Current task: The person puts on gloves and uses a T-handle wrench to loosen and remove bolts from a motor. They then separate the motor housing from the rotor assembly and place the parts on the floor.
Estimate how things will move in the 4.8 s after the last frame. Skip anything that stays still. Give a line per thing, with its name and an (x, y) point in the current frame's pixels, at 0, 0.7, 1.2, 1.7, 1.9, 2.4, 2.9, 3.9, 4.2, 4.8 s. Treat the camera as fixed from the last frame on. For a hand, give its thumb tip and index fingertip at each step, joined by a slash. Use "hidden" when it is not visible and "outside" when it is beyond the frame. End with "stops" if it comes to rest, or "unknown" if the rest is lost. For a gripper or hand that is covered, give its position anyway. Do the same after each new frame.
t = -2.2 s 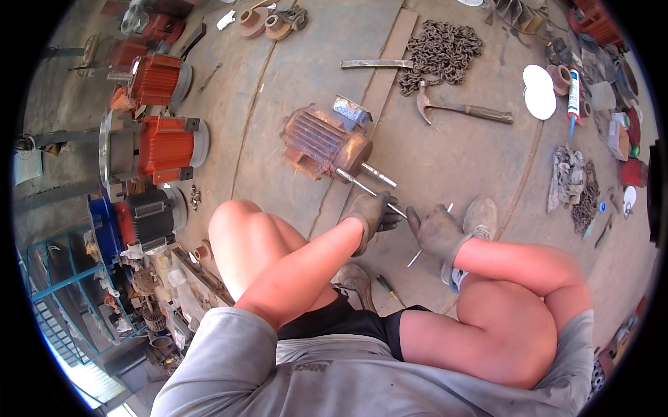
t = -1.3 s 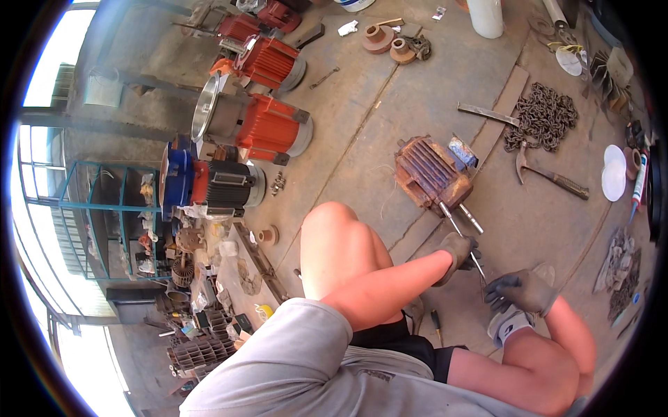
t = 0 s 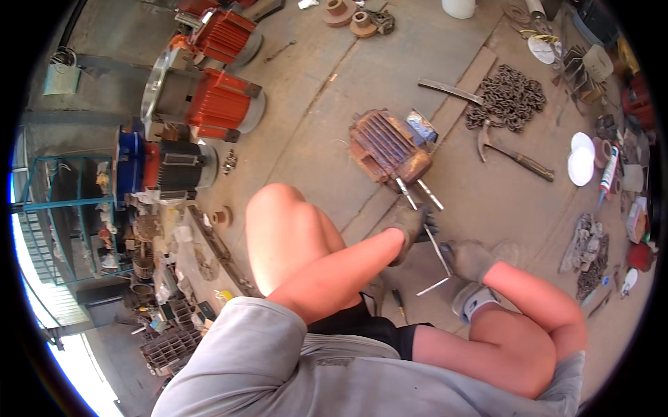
T-handle socket wrench: (430, 236) (436, 227) stops
left hand: (429, 205)/(432, 209) (422, 201)/(425, 200) (424, 194)/(424, 196) (421, 195)/(424, 196) (421, 192)/(427, 192) (421, 192)/(424, 194) (423, 193)/(423, 196) (423, 192)/(424, 197) (421, 192)/(425, 190) (422, 189)/(420, 192)
right hand: (447, 248)/(451, 253) (439, 234)/(441, 237) (440, 238)/(445, 232) (441, 240)/(451, 237) (436, 236)/(442, 240) (442, 240)/(445, 237) (441, 242)/(451, 239) (440, 240)/(449, 230) stops

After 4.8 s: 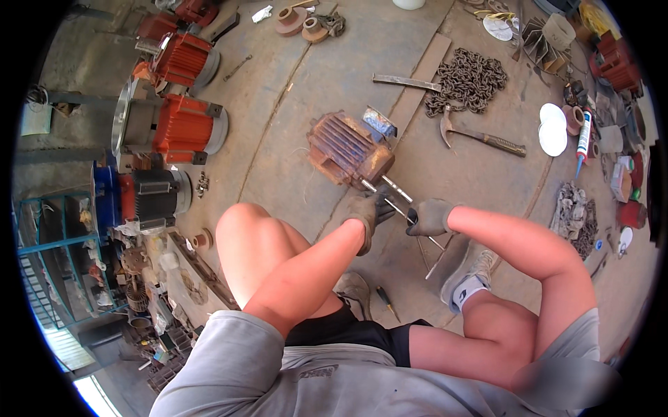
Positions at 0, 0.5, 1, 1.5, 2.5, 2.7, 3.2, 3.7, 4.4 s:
T-handle socket wrench: (406, 217) (405, 215) (407, 215) (418, 214) (475, 170) (442, 187) (426, 180) (430, 187) (432, 190)
left hand: (384, 187)/(384, 190) (382, 187)/(383, 189) (380, 186)/(382, 185) (375, 176)/(379, 185) (463, 173)/(455, 173) (428, 169)/(432, 175) (420, 166)/(426, 170) (418, 170)/(424, 169) (458, 198)/(457, 220)
right hand: (410, 235)/(417, 226) (410, 228)/(416, 217) (416, 226)/(416, 227) (434, 227)/(433, 228) (476, 176)/(472, 178) (444, 190)/(439, 197) (427, 182)/(426, 195) (482, 205)/(477, 216) (463, 208)/(458, 208)

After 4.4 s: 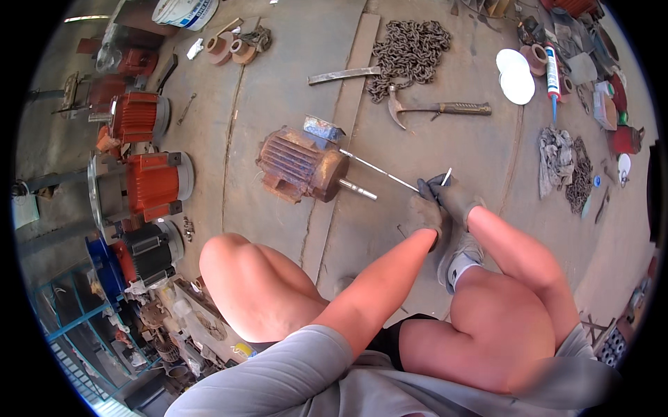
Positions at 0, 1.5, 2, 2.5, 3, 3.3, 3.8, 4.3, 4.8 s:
T-handle socket wrench: (395, 178) (386, 178) (393, 175) (387, 177) (389, 173) (386, 174) stops
left hand: (424, 179)/(431, 199) (403, 170)/(409, 169) (410, 166)/(415, 165) (399, 169)/(403, 171) (393, 165)/(402, 167) (395, 167)/(401, 166) (392, 165)/(398, 163) (384, 166)/(395, 159) (388, 163)/(393, 159)
right hand: (431, 188)/(427, 189) (441, 195)/(438, 187) (432, 194)/(426, 201) (422, 206)/(419, 200) (443, 190)/(434, 195) (427, 195)/(419, 199) (450, 181)/(441, 180) (428, 195)/(416, 208) (449, 176)/(434, 185)

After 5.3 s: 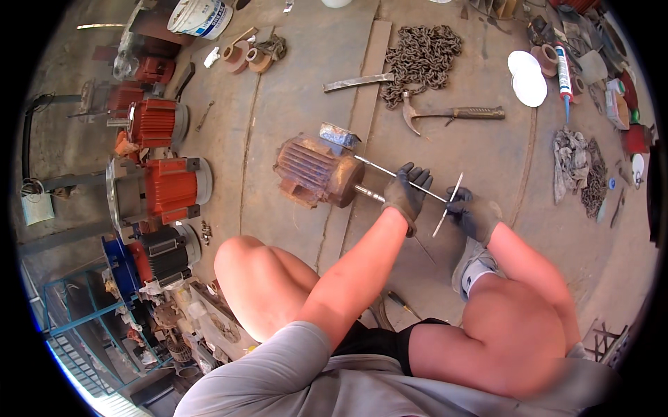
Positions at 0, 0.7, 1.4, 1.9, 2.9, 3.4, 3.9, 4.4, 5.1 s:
left hand: (404, 168)/(413, 165) (410, 171)/(410, 175) (406, 167)/(411, 172) (398, 163)/(401, 162) (393, 165)/(397, 169) (391, 164)/(396, 164) (392, 164)/(394, 168) (394, 161)/(398, 170) (391, 163)/(392, 169)
right hand: (448, 202)/(446, 200) (438, 180)/(441, 170) (439, 182)/(436, 181) (432, 180)/(431, 178) (425, 191)/(430, 181) (426, 194)/(429, 190) (425, 198)/(425, 190) (429, 191)/(429, 183) (424, 195)/(427, 185)

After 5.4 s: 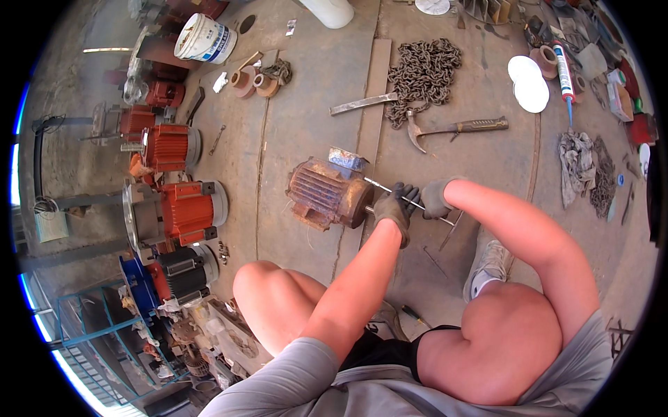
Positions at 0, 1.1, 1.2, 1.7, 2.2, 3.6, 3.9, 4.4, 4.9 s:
T-handle socket wrench: (412, 202) (413, 198) (415, 196) (453, 183) (421, 164) stops
left hand: (398, 183)/(401, 183) (390, 183)/(400, 183) (393, 182)/(402, 183) (357, 155)/(352, 152) (321, 158)/(295, 153) (318, 159)/(307, 159) stops
right hand: (431, 220)/(435, 213) (437, 208)/(439, 203) (442, 206)/(441, 200) (443, 198)/(443, 169) (375, 172)/(390, 178) (369, 176)/(372, 180) stops

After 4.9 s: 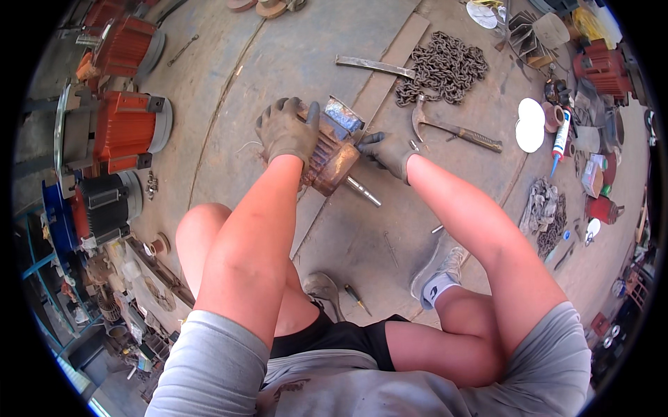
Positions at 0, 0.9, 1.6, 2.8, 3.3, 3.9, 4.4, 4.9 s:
rusty metal chain: (445, 68) (445, 68) (445, 68) (450, 67) (452, 31) (465, 25) (468, 14) (468, 14)
flat steel bar: (375, 65) (375, 65) (375, 65) (375, 65) (375, 65) (375, 65) (373, 68) (508, 173)
left hand: (315, 107)/(300, 103) (313, 107)/(296, 101) (310, 108)/(294, 102) (301, 120)/(291, 107) (304, 118)/(294, 104) (302, 122)/(291, 107) (305, 118)/(293, 104) (307, 116)/(294, 104)
right hand: (359, 142)/(360, 150) (363, 152)/(364, 152) (455, 142)/(450, 137) (435, 95)/(429, 81) (460, 14)/(458, 1) (481, 24)/(485, 19) (389, 85)/(389, 70) (514, 192)/(519, 189)

